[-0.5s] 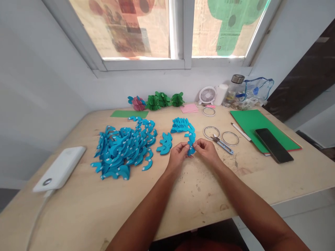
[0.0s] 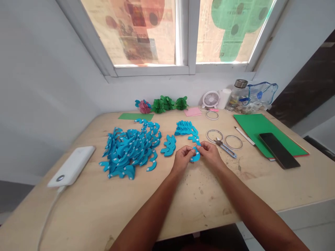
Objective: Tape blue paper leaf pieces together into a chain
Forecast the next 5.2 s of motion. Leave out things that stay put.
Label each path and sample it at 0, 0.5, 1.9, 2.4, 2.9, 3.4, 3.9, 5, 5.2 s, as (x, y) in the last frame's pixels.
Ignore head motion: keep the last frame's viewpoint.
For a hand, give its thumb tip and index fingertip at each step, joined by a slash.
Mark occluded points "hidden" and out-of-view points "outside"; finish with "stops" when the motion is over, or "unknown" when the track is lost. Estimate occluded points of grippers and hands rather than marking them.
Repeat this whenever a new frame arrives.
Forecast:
blue paper leaf piece: (196, 155) (181, 147) hidden hidden hidden hidden hidden (173, 147) (174, 151)
left hand: (197, 151)/(194, 154) (178, 145)/(178, 149) unknown
right hand: (196, 147)/(197, 150) (197, 145)/(195, 149) (197, 150)/(194, 152) (197, 151)/(193, 152) (197, 151)/(194, 153) (196, 151)/(193, 153) stops

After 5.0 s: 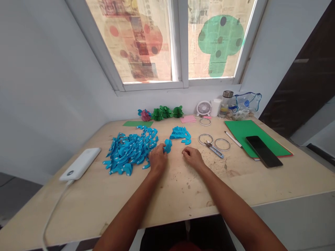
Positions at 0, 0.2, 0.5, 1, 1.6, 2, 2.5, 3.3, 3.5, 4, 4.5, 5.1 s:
small snips with blue-grey handles: (214, 150) (214, 150) (214, 150) (214, 150) (214, 146) (212, 146) (197, 146) (210, 142) (207, 141) (211, 139) (197, 146) (193, 149)
blue paper leaf piece: (166, 149) (166, 152) (170, 156) (182, 153) (187, 150) (185, 149) (185, 149) (197, 151) (194, 147) (206, 149) (185, 148) (182, 148)
thin tape roll: (206, 139) (206, 139) (206, 139) (206, 139) (206, 139) (206, 139) (194, 143) (194, 142) (195, 143) (208, 144) stops
left hand: (163, 154)/(166, 147) (164, 151)/(167, 148) (167, 149)/(169, 148) (183, 151)/(183, 151) (188, 148)/(186, 145) (185, 147)/(181, 143) (187, 146)/(185, 146) (194, 154)/(198, 152) (192, 151)/(195, 149) (201, 152)/(206, 151) (188, 148)/(185, 145) (182, 145)/(182, 145)
right hand: (184, 154)/(183, 156) (185, 153)/(183, 156) (184, 152)/(182, 154) (185, 147)/(184, 150) (209, 144)/(210, 144) (211, 148)/(212, 147) (197, 150)/(198, 147) (208, 144)/(209, 144) (205, 143)/(206, 142) (208, 140)/(209, 139) (196, 149)/(195, 146) (193, 155)/(191, 150)

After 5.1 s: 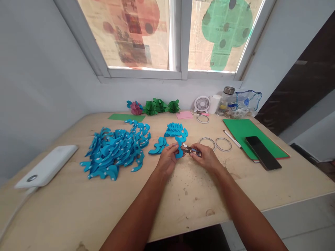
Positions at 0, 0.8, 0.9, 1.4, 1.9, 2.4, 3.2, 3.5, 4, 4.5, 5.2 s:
small snips with blue-grey handles: (192, 151) (191, 152) (191, 152) (199, 145) (196, 147) (200, 143) (200, 144) (199, 144) (197, 145) (196, 146) (195, 148)
blue paper leaf piece: (180, 149) (180, 151) (180, 150) (183, 151) (187, 152) (189, 155) (190, 158) (190, 159) (187, 159) stops
left hand: (181, 146)/(180, 145) (184, 148)/(181, 148) (183, 148)/(181, 148) (187, 149)/(186, 148) (190, 151)/(190, 151) (192, 152)/(192, 153) (194, 155)/(192, 155) (195, 156)/(193, 157) (193, 153)/(191, 152) (194, 154)/(190, 151) (193, 153)/(190, 154)
right hand: (192, 156)/(190, 151) (193, 157)/(189, 152) (193, 157)/(190, 152) (193, 149)/(194, 147) (191, 151)/(192, 152) (194, 147)/(195, 149) (194, 148)/(196, 150) (194, 149)/(195, 150) (192, 150)/(194, 151) stops

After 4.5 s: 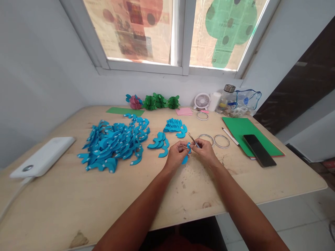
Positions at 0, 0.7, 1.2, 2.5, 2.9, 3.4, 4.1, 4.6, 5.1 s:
small snips with blue-grey handles: (195, 142) (194, 143) (194, 143) (196, 142) (196, 142) (195, 143) (192, 145) (190, 148) (190, 148)
blue paper leaf piece: (187, 154) (186, 155) (187, 155) (187, 155) (189, 154) (181, 145) stops
left hand: (193, 149)/(189, 147) (192, 149)/(189, 149) (192, 149)/(189, 149) (189, 147)/(187, 150) (192, 150)/(191, 151) (182, 144)/(182, 143) (180, 141)/(181, 139) (182, 144)/(185, 141) (181, 145)/(184, 142)
right hand: (190, 146)/(192, 148) (189, 147)/(191, 149) (190, 147)/(191, 149) (191, 144)/(191, 147) (192, 145)/(193, 147) (190, 145)/(190, 148) (189, 148)/(191, 147) (188, 152)/(190, 149) (188, 153)/(190, 151)

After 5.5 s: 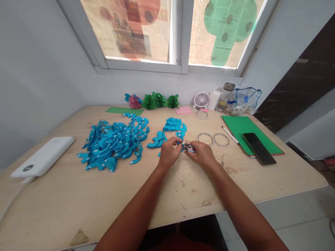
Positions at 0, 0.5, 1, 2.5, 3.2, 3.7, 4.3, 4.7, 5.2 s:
small snips with blue-grey handles: (189, 147) (190, 147) (192, 144) (195, 140) (195, 142) (194, 143) stops
blue paper leaf piece: (180, 145) (183, 148) (181, 146) (184, 146) (187, 142) (188, 142) (187, 142) (185, 143) (184, 142)
left hand: (181, 145)/(184, 143) (182, 145)/(184, 145) (180, 143)/(181, 144) (180, 151)/(181, 151) (186, 146)/(186, 145) (189, 147)/(187, 145) (189, 145)/(187, 145) (187, 145)/(185, 146) (185, 144)/(184, 144)
right hand: (187, 152)/(189, 151) (187, 152)/(189, 151) (190, 149)/(192, 149) (190, 144)/(191, 146) stops

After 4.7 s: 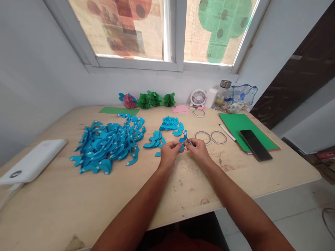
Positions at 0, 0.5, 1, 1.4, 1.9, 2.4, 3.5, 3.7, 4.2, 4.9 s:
small snips with blue-grey handles: (189, 142) (189, 142) (191, 140) (189, 140) (189, 140) (185, 143) (186, 153) (186, 154) (202, 138) (209, 141)
blue paper leaf piece: (183, 142) (181, 141) (182, 141) (184, 145) (178, 140) (179, 141) (180, 147) (180, 147) (173, 142) (183, 141)
left hand: (184, 144)/(183, 145) (182, 143)/(181, 143) (184, 143)/(182, 144) (187, 144)/(183, 142) (179, 142)/(178, 142) (179, 141)/(181, 140) (181, 149)/(179, 151) (182, 149)/(179, 153) (176, 139)/(175, 141) (185, 143)/(184, 144)
right hand: (185, 143)/(184, 147) (186, 142)/(184, 145) (186, 142)/(186, 143) (185, 143)/(186, 147) (184, 143)/(185, 146) (182, 146)/(183, 151) (184, 158)/(184, 158) (184, 159)/(183, 158) (199, 141)/(201, 141) (186, 145)/(185, 144)

